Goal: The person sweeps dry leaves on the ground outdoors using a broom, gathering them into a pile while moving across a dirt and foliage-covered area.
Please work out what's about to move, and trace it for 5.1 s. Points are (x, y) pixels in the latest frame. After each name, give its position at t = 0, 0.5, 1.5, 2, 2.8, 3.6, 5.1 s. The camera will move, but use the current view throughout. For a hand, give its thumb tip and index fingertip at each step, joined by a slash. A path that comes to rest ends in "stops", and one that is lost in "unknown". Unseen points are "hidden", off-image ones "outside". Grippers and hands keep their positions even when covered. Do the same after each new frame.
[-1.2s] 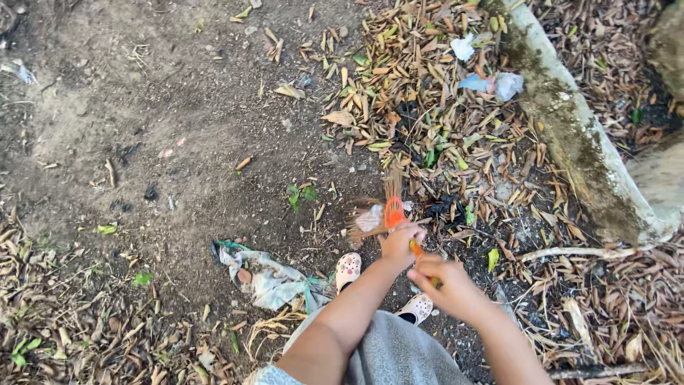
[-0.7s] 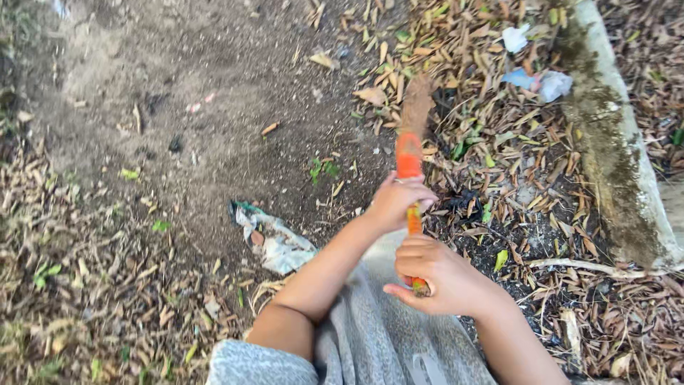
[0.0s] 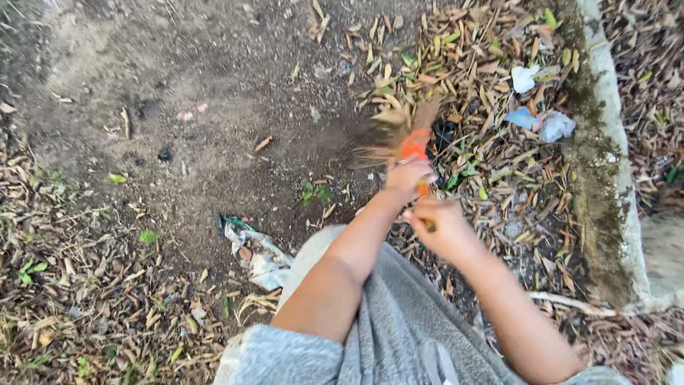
orange-handled stick broom: (414, 152) (368, 36) outside outside (571, 138) (506, 325) (663, 330)
pile of dry leaves: (460, 102) (465, 11) outside outside (654, 128) (490, 106) (490, 106)
left hand: (425, 178)/(427, 173) (391, 105)/(403, 91) (483, 37)/(458, 45) (413, 71)/(399, 64) (529, 159)/(513, 162) (455, 329)/(454, 324) (607, 359)/(601, 345)
right hand: (407, 222)/(413, 224) (393, 126)/(408, 130) (440, 10)/(450, 16) (426, 19)/(424, 32) (518, 188)/(516, 202) (503, 355)/(494, 360) outside

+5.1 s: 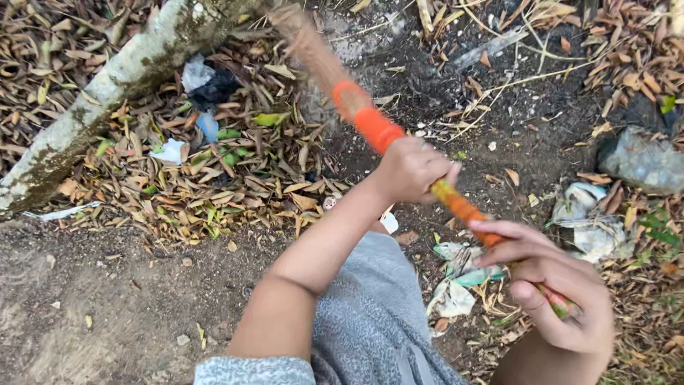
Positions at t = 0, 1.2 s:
orange-handled stick broom: (379, 132) (531, 176)
left hand: (453, 168)/(433, 177) (575, 251)/(548, 241)
right hand: (504, 276)/(501, 286) (563, 333)/(568, 328)

